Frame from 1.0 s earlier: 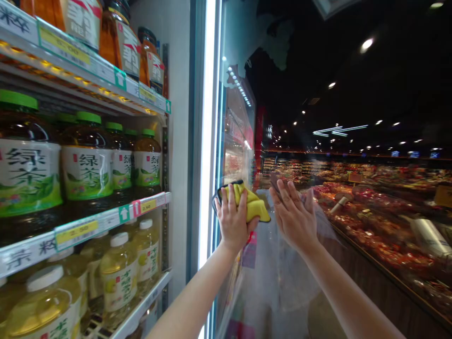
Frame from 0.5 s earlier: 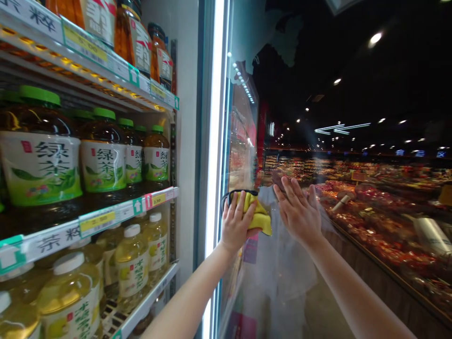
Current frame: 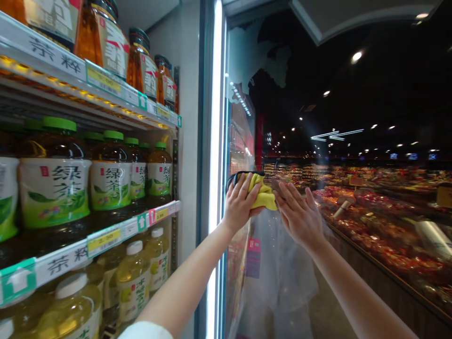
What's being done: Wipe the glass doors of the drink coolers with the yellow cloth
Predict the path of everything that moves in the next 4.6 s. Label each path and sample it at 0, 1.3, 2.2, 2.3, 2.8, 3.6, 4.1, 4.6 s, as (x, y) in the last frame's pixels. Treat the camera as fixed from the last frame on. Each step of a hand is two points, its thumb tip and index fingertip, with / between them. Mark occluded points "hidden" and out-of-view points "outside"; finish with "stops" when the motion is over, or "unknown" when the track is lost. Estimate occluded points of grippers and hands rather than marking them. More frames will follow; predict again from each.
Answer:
yellow cloth with black trim: (253, 191) (296, 148) (339, 171) (340, 147) (368, 165) (430, 182) outside outside
left hand: (267, 206)/(260, 182) (314, 159)/(302, 138) (357, 190)/(357, 164) (359, 161)/(353, 136) (386, 181)/(389, 155) (447, 203)/outside outside outside
right hand: (280, 207)/(273, 191) (348, 194)/(343, 175) (405, 209)/(386, 198) (410, 206)/(394, 192) (434, 203)/(422, 186) outside outside outside

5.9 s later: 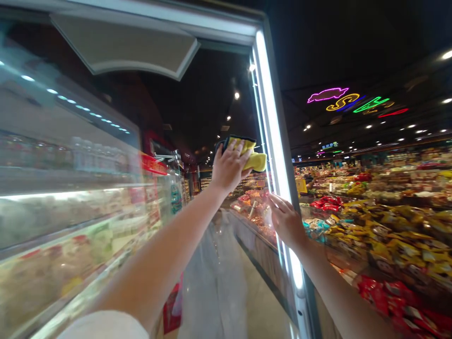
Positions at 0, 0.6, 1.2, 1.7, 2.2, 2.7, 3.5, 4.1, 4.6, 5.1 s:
yellow cloth with black trim: (242, 155) (209, 165) (209, 190) (186, 196) (167, 202) (127, 210) (24, 210) (23, 236) (3, 241) outside
left hand: (252, 169)/(253, 153) (224, 177)/(221, 157) (216, 201)/(220, 181) (196, 210)/(199, 187) (177, 216)/(180, 192) (144, 223)/(143, 198) (55, 223)/(42, 198) (46, 244)/(39, 216) (32, 252)/(24, 223) (7, 252)/outside
right hand: (274, 210)/(262, 196) (260, 191)/(253, 181) (240, 190)/(233, 174) (226, 192)/(217, 178) (209, 201)/(197, 187) (170, 200)/(160, 191) (137, 212)/(124, 203) (114, 226)/(100, 216) (88, 234)/(71, 226) (67, 231)/(49, 224)

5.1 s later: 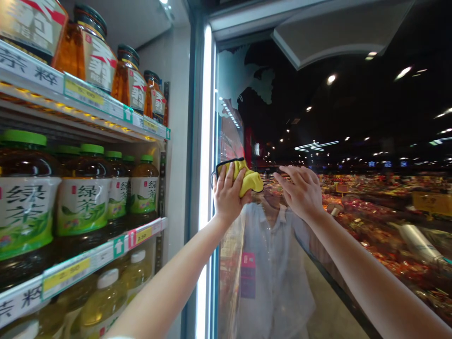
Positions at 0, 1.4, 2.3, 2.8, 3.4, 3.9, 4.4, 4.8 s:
yellow cloth with black trim: (239, 177) (275, 150) (331, 136) (366, 123) (412, 128) outside outside outside
left hand: (253, 188)/(245, 169) (286, 166)/(290, 145) (344, 148)/(345, 125) (382, 137)/(382, 113) (419, 147)/(434, 122) outside outside outside
right hand: (283, 182)/(274, 175) (317, 174)/(305, 170) (363, 171)/(348, 165) (415, 173)/(398, 165) outside/(450, 167) outside outside outside

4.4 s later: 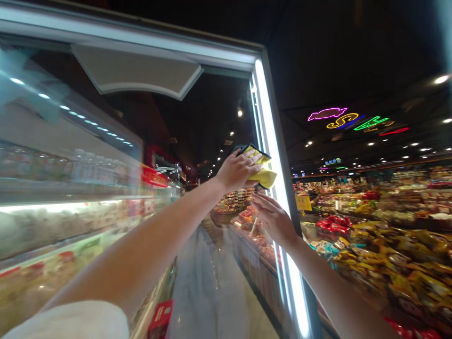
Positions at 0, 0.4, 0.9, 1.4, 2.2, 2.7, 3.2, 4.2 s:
yellow cloth with black trim: (254, 167) (250, 158) (231, 169) (207, 162) (121, 147) (88, 159) (61, 165) outside
left hand: (258, 178)/(264, 164) (256, 171)/(259, 157) (236, 180)/(239, 164) (216, 176)/(217, 157) (141, 160)/(136, 140) (109, 171)/(105, 149) (78, 177)/(76, 154) outside
right hand: (258, 209)/(245, 199) (262, 207)/(249, 193) (253, 185)/(246, 174) (247, 173)/(240, 161) (205, 179)/(194, 163) (168, 183)/(156, 170) (158, 190)/(141, 175) (115, 201)/(101, 189)

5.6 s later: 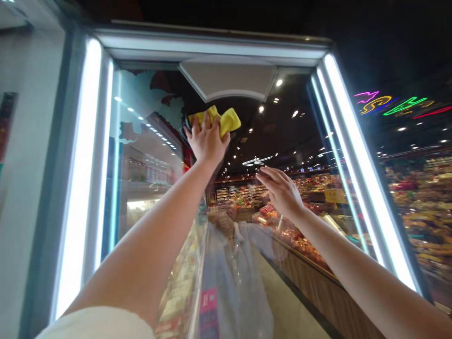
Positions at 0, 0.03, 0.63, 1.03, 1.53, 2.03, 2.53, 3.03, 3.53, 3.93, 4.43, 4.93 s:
yellow cloth with black trim: (213, 122) (221, 125) (271, 131) (285, 128) (319, 136) (326, 140) (333, 182) (354, 188) (448, 159) hidden hidden hidden
silver-framed glass cooler door: (230, 217) (230, 217) (230, 217) (230, 217) (230, 217) (230, 217) (230, 217) (238, 195) (275, 200) (412, 224) hidden hidden
left hand: (230, 136)/(224, 118) (237, 138)/(231, 120) (285, 145)/(281, 126) (300, 140)/(295, 121) (331, 148)/(330, 131) (337, 151)/(334, 135) (340, 195)/(346, 179) (370, 197)/(362, 181) outside unknown
right hand: (270, 184)/(254, 176) (270, 184)/(255, 177) (313, 192)/(300, 182) (335, 193)/(324, 185) (369, 192)/(355, 185) (383, 197)/(375, 185) (371, 193)/(381, 174) (387, 192)/(380, 179) outside unknown

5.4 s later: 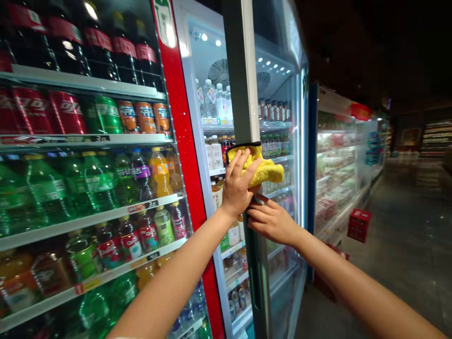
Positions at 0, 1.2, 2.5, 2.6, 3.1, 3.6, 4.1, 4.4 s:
yellow cloth with black trim: (255, 165) (210, 166) (211, 90) (209, 89) (207, 94) (206, 90) (205, 84) (224, 77)
silver-framed glass cooler door: (274, 188) (253, 147) stops
left hand: (258, 178)/(261, 160) (211, 172)/(218, 165) (213, 103)/(207, 88) (210, 105)/(205, 91) (203, 109)/(204, 97) (199, 106)/(199, 88) (202, 109)/(200, 91) (212, 106)/(210, 89)
right hand: (250, 225)/(249, 227) (235, 200)/(223, 192) (213, 100)/(210, 86) (207, 94)/(207, 83) (208, 104)/(200, 95) (204, 98)/(196, 92) (207, 97)/(197, 89) (217, 86)/(216, 73)

